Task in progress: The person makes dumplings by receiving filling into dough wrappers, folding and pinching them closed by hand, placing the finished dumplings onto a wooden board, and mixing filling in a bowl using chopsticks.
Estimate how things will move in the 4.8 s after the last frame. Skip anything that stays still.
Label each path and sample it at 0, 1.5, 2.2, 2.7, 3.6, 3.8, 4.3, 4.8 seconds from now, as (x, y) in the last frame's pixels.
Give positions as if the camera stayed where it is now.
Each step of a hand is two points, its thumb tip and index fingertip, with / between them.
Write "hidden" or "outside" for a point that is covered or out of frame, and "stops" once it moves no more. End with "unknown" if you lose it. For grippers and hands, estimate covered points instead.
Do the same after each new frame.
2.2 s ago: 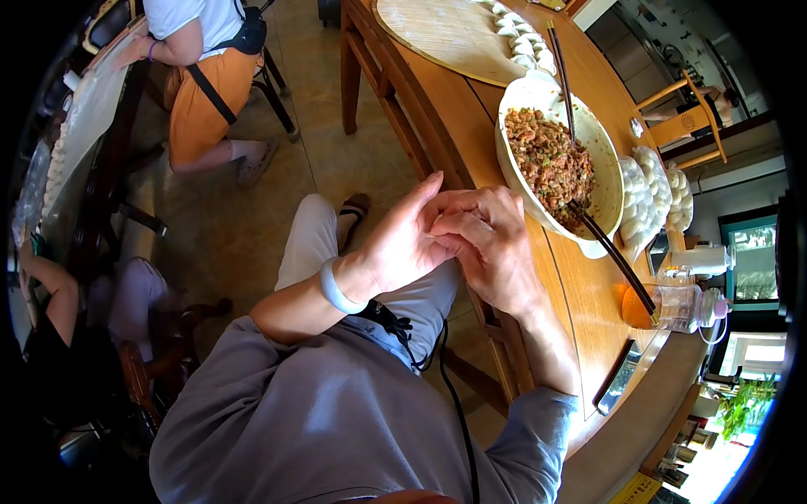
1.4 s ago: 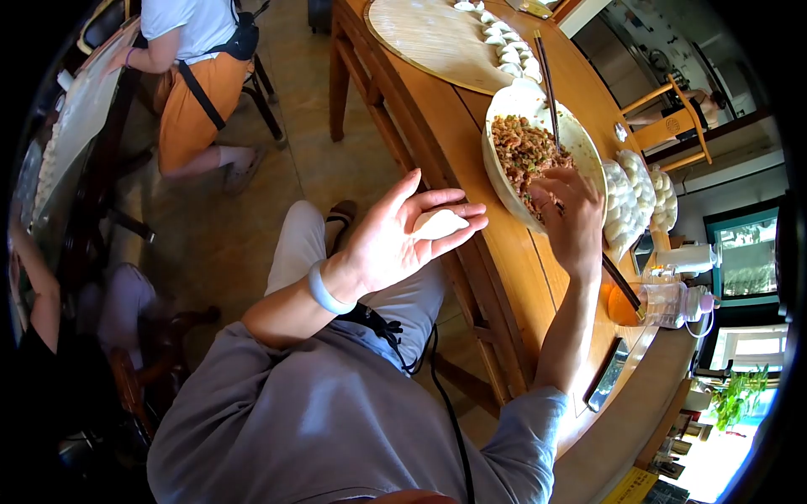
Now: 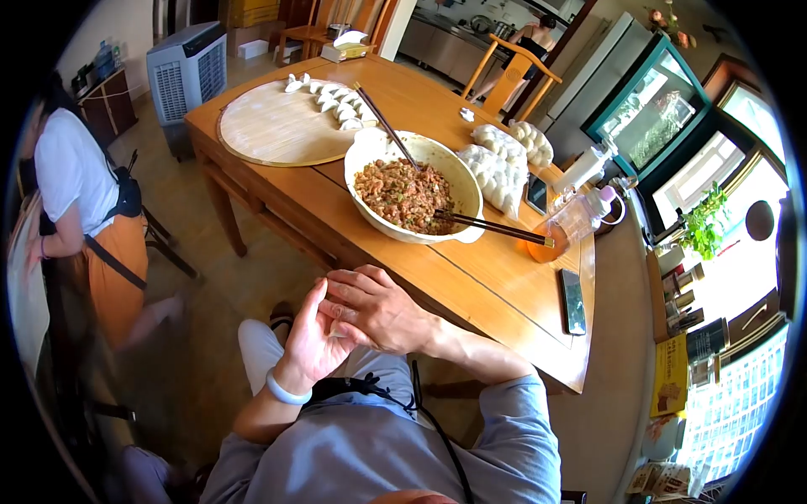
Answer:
white dumpling: hidden hidden (353, 309) (348, 302) (343, 308) (343, 308) (337, 313) (315, 315)
left hand: (321, 279)/(351, 282) (328, 299)/(333, 278) (346, 305)/(349, 284) (340, 303)/(335, 270) (309, 282)/(350, 286) (314, 283)/(353, 289) (314, 287)/(349, 289) (285, 294)/(318, 290)
right hand: (341, 332)/(324, 304) (338, 299)/(321, 305) (365, 285)/(335, 288) (369, 280)/(342, 278) (363, 305)/(363, 297) (361, 305)/(361, 298) (352, 306)/(352, 299) (323, 318)/(322, 294)

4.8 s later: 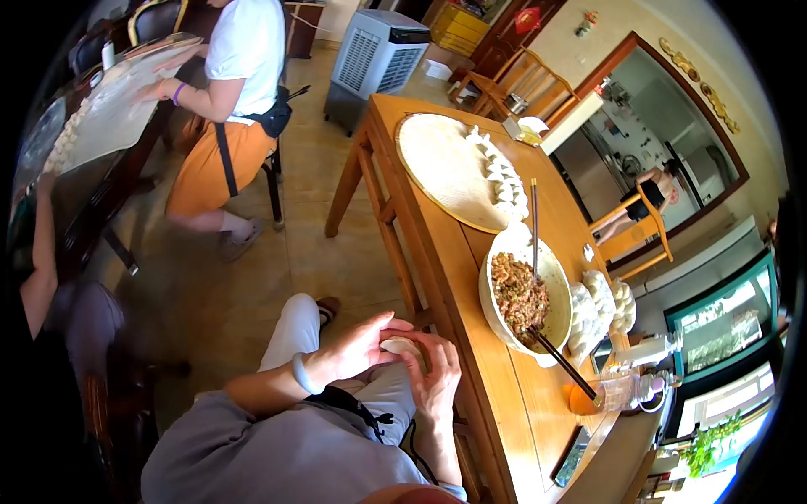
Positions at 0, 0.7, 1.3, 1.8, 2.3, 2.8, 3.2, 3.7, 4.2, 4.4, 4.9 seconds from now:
white dumpling: (400, 346) hidden hidden hidden (406, 370) (403, 379) (440, 394) (443, 404) (395, 402) (396, 395) (401, 381)
left hand: (388, 313)/(414, 329) (407, 327)/(426, 351) (397, 318)/(413, 341) (398, 313)/(413, 336) (413, 327)/(427, 351) (403, 339)/(424, 358) (438, 356)/(456, 371) (441, 367)/(457, 380) (391, 374)/(417, 379) (404, 378)/(416, 366) (414, 394)/(423, 365)
right hand: (405, 353)/(419, 335) (405, 368)/(417, 334) (398, 360)/(407, 331) (395, 354)/(405, 324) (398, 371)/(427, 345) (392, 379)/(418, 341) (429, 399)/(448, 360) (435, 407)/(458, 374) (406, 415)/(444, 371) (440, 404)/(427, 366) (420, 394)/(409, 361)

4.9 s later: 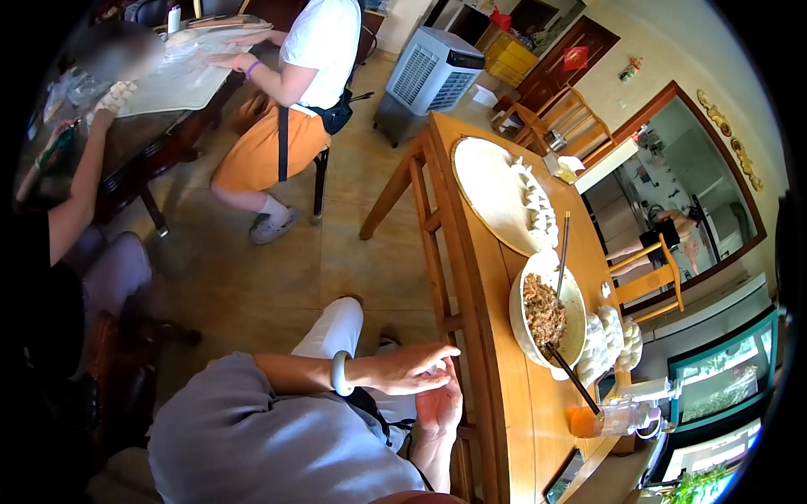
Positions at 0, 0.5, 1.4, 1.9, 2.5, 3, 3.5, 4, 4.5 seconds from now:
white dumpling: (435, 367) (442, 356) (457, 345) (463, 343) (463, 336) (464, 339) (468, 325) (485, 337) (486, 341)
left hand: (448, 379)/(458, 356) (447, 361)/(463, 335) (449, 308)/(467, 323) (453, 308)/(472, 331) (451, 308)/(469, 329) (450, 309)/(469, 330) (455, 296)/(474, 316) (473, 306)/(491, 329) (476, 310)/(493, 332)
right hand: (452, 380)/(444, 352) (477, 352)/(454, 333) (489, 342)/(471, 326) (456, 344)/(478, 329) (467, 345)/(478, 339) (490, 349)/(495, 346) (560, 343)/(565, 333) (520, 349)/(539, 334) (513, 360)/(528, 352)

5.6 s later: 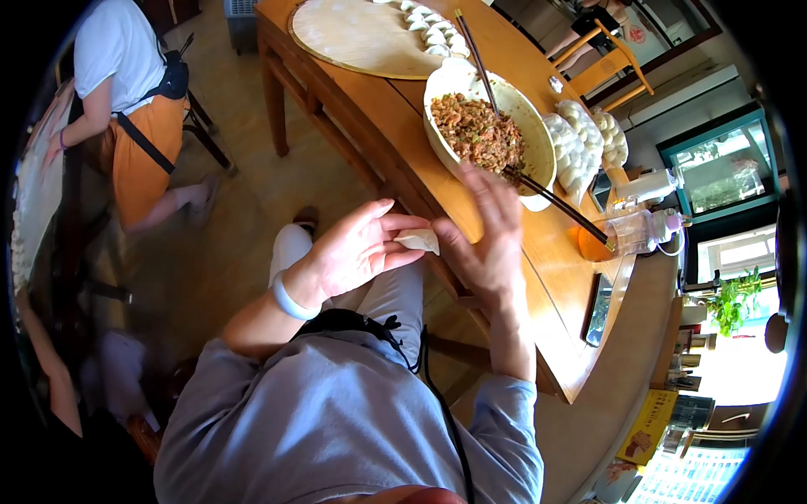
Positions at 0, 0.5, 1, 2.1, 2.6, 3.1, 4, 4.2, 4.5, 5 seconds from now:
white dumpling: (419, 241) (409, 242) (406, 239) hidden (420, 246) (371, 81) (426, 56) (413, 54) stops
left hand: (387, 199)/(429, 226) (374, 202)/(418, 226) (363, 202)/(411, 225) (387, 211)/(427, 228) (386, 206)/(431, 230) (363, 74)/(376, 71) (417, 50)/(417, 37) (388, 56)/(390, 36) (275, 196)/(273, 185) (257, 255)/(279, 253)
right hand: (446, 218)/(466, 168) (528, 144)/(523, 140) (519, 162)/(522, 150) (411, 253)/(403, 203) (412, 265)/(422, 192) (515, 280)/(532, 256) (517, 280)/(534, 260) (520, 281)/(535, 263) (518, 278)/(534, 258) (519, 259)/(531, 235)

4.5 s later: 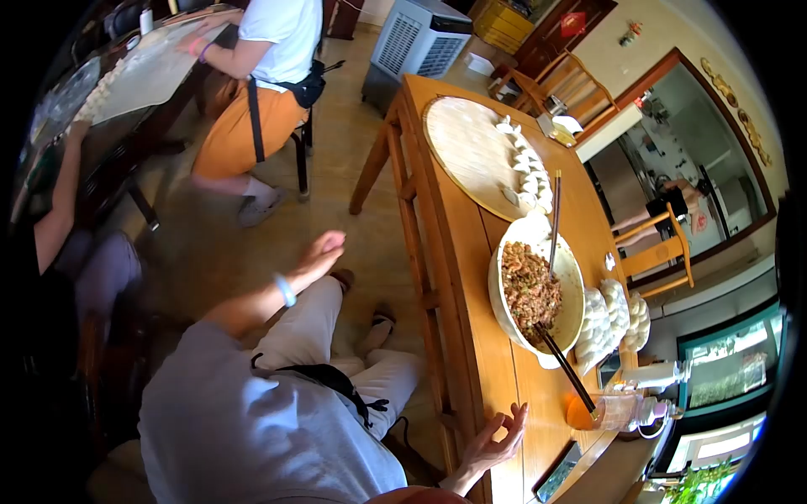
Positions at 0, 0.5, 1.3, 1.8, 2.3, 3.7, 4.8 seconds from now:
left hand: (342, 248)/(345, 239) (299, 285)/(316, 294) (317, 246)/(345, 260) (341, 304)/(363, 316) (279, 340)/(374, 335) (345, 333)/(373, 340) (280, 180)/(365, 163)
right hand: (505, 415)/(527, 404) (514, 400)/(533, 384) (522, 402)/(534, 388) stops

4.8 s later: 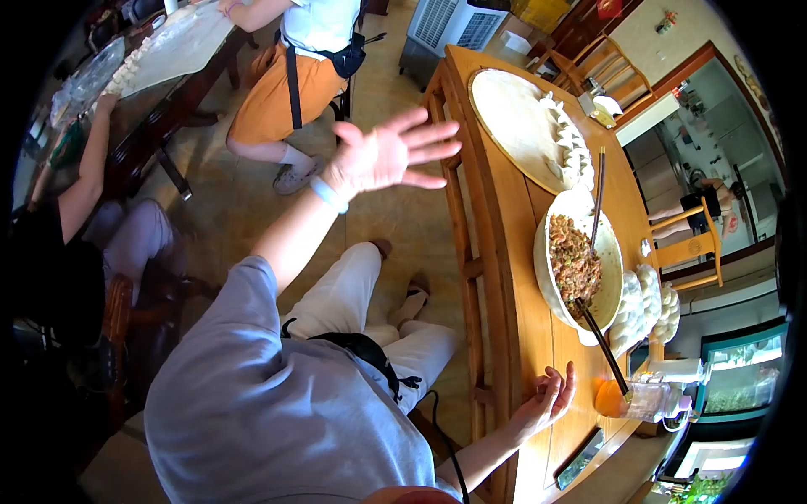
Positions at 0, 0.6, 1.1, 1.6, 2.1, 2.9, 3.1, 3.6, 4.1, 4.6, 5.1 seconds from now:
left hand: (333, 130)/(422, 118) (361, 255)/(422, 252) (156, 315)/(189, 381) (398, 97)/(423, 100) (370, 279)/(384, 287) (421, 167)/(441, 175) (374, 262)/(384, 271) (379, 289)/(391, 297) (400, 244)/(422, 252) (404, 270)/(428, 285) (348, 282)/(364, 289)

